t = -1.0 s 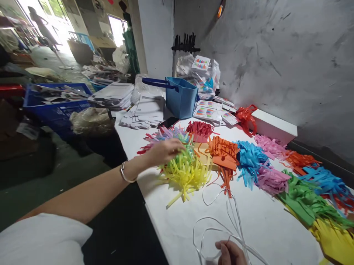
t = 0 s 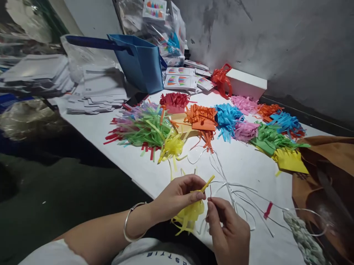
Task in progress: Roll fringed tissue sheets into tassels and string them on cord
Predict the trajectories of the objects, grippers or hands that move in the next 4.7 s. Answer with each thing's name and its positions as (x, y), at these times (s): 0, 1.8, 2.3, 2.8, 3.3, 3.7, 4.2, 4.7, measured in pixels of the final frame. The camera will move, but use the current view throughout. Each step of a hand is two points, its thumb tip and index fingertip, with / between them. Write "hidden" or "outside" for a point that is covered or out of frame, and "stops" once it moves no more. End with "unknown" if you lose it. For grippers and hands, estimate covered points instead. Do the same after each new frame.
white cord with needle: (235, 199) hidden hidden (227, 191) (236, 198) stops
yellow tissue tassel: (189, 210) (204, 225) stops
green tissue tassel: (152, 131) (148, 126) (150, 146) (167, 177) (183, 221) (185, 220) (189, 218) (187, 218)
left hand: (206, 196)/(206, 189) (158, 143)/(157, 147) (168, 138)/(171, 136) (183, 156)/(181, 162) (208, 181)/(206, 192) (207, 181)/(206, 188) (210, 190)/(205, 193) (207, 196)/(204, 200)

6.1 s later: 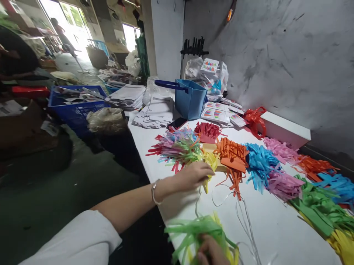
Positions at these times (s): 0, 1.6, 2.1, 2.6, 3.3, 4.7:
yellow tissue tassel: (209, 163) (232, 191) stops
green tissue tassel: (190, 152) (196, 157) (199, 175) (206, 179) stops
pink tissue tassel: hidden hidden (184, 170) (185, 178) (225, 227) outside
left hand: (208, 181)/(216, 179) (195, 149)/(196, 150) (207, 157)/(199, 163) (201, 175)/(199, 174) (225, 222)/(237, 223) outside

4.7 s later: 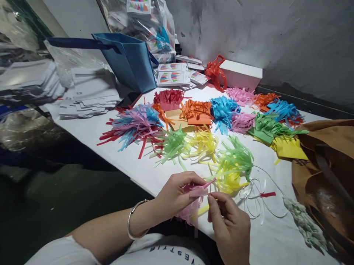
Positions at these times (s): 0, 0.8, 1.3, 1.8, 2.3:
left hand: (206, 191)/(208, 189) (205, 193)/(208, 189) (206, 192)/(208, 189) (206, 192)/(211, 188) (206, 195)/(214, 194)
right hand: (211, 199)/(207, 201) (216, 199)/(211, 205) (217, 199)/(212, 204) (216, 199)/(212, 206) (216, 197)/(214, 190)

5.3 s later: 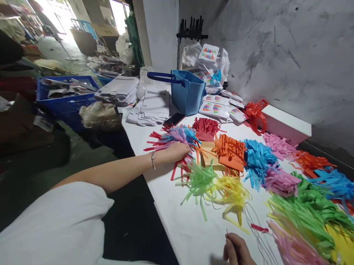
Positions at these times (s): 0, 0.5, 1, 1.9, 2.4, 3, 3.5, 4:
white cord with needle: hidden (266, 247) (269, 253) outside outside (293, 253) outside (258, 256)
red tissue tassel: hidden (183, 164) (190, 176) (227, 235) outside outside (217, 264) outside

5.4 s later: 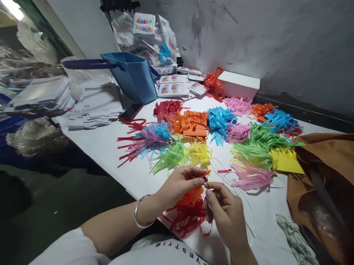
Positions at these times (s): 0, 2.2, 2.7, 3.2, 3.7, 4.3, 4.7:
white cord with needle: (235, 193) hidden (233, 206) (224, 200) (245, 225) (247, 218) (254, 244)
pink tissue tassel: (252, 177) (233, 169) (229, 160) stops
red tissue tassel: (187, 217) (248, 162) (247, 171) stops
orange tissue tassel: (191, 195) (255, 160) (253, 168) stops
blue tissue tassel: (161, 131) (161, 131) (161, 131) (152, 130) (150, 163) (207, 224) (224, 210)
left hand: (207, 182)/(206, 174) (270, 162)/(280, 153) (174, 151)/(178, 151) (169, 132)/(169, 136) (178, 189)/(185, 188) (219, 204)/(217, 204) (233, 185)/(239, 183)

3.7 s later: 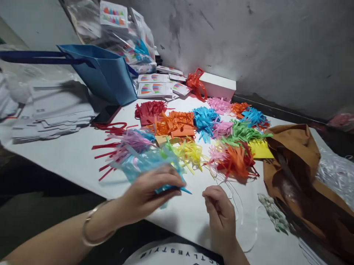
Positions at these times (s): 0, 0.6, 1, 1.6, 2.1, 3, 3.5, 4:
white cord with needle: (238, 206) (238, 200) (245, 221) (255, 230) (253, 227) (253, 229) (256, 232) (255, 234)
orange tissue tassel: (238, 160) (238, 160) (238, 160) (238, 160) (240, 185) (237, 192) (236, 193) (235, 196)
blue tissue tassel: (149, 166) (208, 211) (220, 197) (242, 200) stops
left hand: (179, 186)/(185, 184) (215, 194)/(213, 195) (224, 176)/(229, 174) (255, 176)/(258, 177) (259, 191)/(260, 189) (258, 193)/(257, 192) (258, 191)/(252, 190) (255, 193)/(252, 195)
right hand: (208, 199)/(202, 198) (221, 203)/(215, 202) (257, 210)/(249, 207) (272, 217)/(262, 215) (262, 199)/(254, 197) (262, 201)/(254, 200) (262, 200)/(253, 201) (262, 194)/(254, 188)

